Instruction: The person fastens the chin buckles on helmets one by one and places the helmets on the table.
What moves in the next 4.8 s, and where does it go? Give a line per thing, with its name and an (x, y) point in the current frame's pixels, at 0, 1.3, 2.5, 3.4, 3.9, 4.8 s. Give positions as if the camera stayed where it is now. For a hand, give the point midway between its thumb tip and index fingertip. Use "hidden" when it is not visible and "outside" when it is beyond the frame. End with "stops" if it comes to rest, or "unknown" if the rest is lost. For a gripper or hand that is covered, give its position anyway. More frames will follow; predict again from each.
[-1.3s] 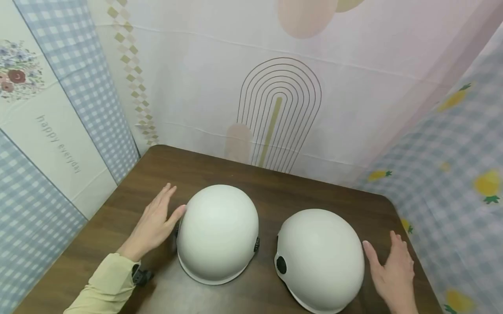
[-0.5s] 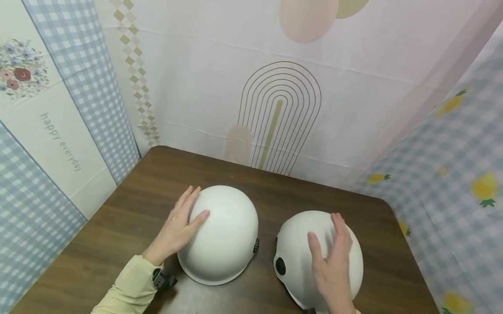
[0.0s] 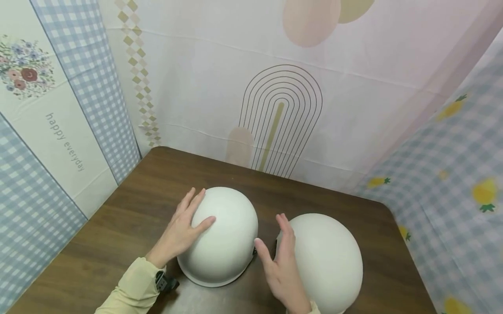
white helmet with chin strap: (218, 236) (217, 236) (225, 230) stops
right hand: (270, 226) (253, 225) (258, 218) (259, 214) (258, 214) (254, 214)

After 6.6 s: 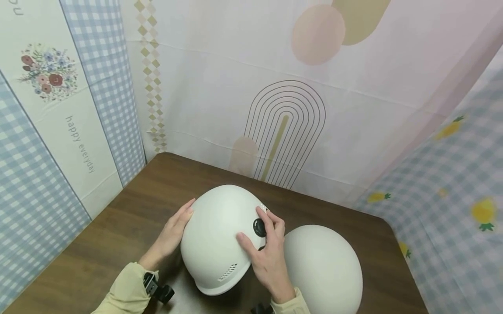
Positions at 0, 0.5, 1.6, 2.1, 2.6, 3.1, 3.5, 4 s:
left hand: (196, 204) (202, 200) (201, 205) (203, 204) (217, 201) (216, 202) (214, 203) (206, 205)

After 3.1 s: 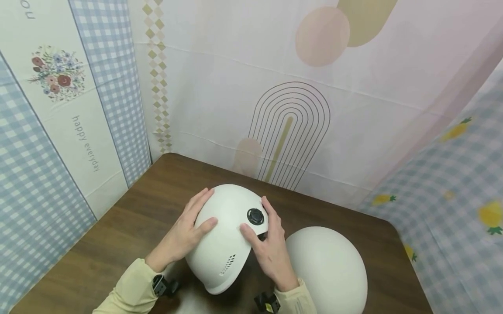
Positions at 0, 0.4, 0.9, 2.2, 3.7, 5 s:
white helmet with chin strap: (225, 236) (225, 238) (219, 241) (212, 248) (206, 252) (208, 249)
left hand: (217, 204) (215, 205) (207, 207) (234, 220) (233, 225) (229, 224)
right hand: (254, 210) (252, 210) (245, 211) (238, 208) (244, 218) (239, 244)

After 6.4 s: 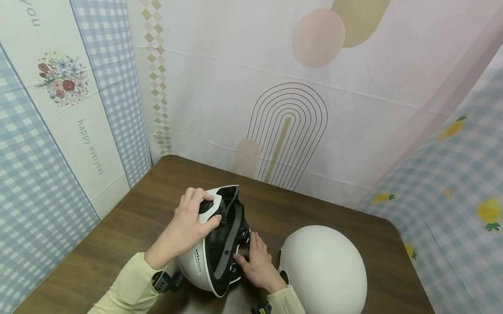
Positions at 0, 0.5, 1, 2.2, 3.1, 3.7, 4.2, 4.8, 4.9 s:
white helmet with chin strap: (212, 240) (212, 239) (209, 239) (207, 240) (204, 246) (201, 250) (202, 246) stops
left hand: (218, 208) (205, 206) (191, 205) (173, 218) (178, 215) (185, 224) (184, 228) (180, 236) (180, 236)
right hand: (246, 242) (250, 241) (251, 238) (255, 229) (255, 221) (253, 230) (256, 237) (252, 244) (255, 242)

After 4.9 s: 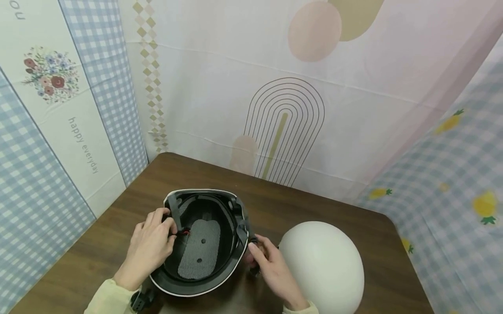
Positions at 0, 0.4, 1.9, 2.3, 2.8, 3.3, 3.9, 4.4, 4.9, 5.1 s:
white helmet with chin strap: (200, 242) (200, 241) (200, 240) (203, 238) (201, 243) (205, 253) (209, 254) (215, 250) stops
left hand: (176, 234) (180, 228) (178, 231) (180, 229) (180, 228) (188, 223) (183, 211) (195, 217) (196, 213) (196, 210)
right hand: (252, 239) (266, 234) (303, 246) (315, 243) (322, 250) (304, 257) (300, 255) (298, 245) (292, 232) (288, 230)

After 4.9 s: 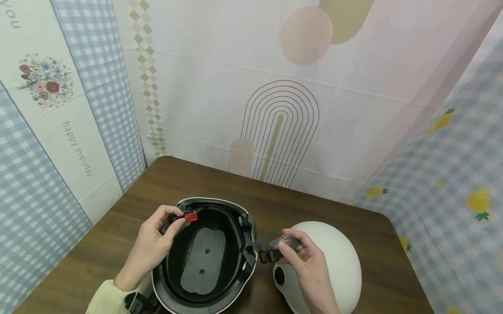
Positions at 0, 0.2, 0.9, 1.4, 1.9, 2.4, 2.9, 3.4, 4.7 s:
white helmet with chin strap: (204, 256) (204, 256) (197, 258) (198, 257) (199, 257) (199, 256) (198, 256) (193, 260) (193, 260)
left hand: (186, 216) (186, 213) (187, 220) (189, 220) (189, 219) (186, 218) (190, 224) (190, 229) (194, 234)
right hand: (282, 237) (279, 234) (248, 229) (251, 226) (242, 232) (240, 224) (235, 225) (221, 235) (210, 239)

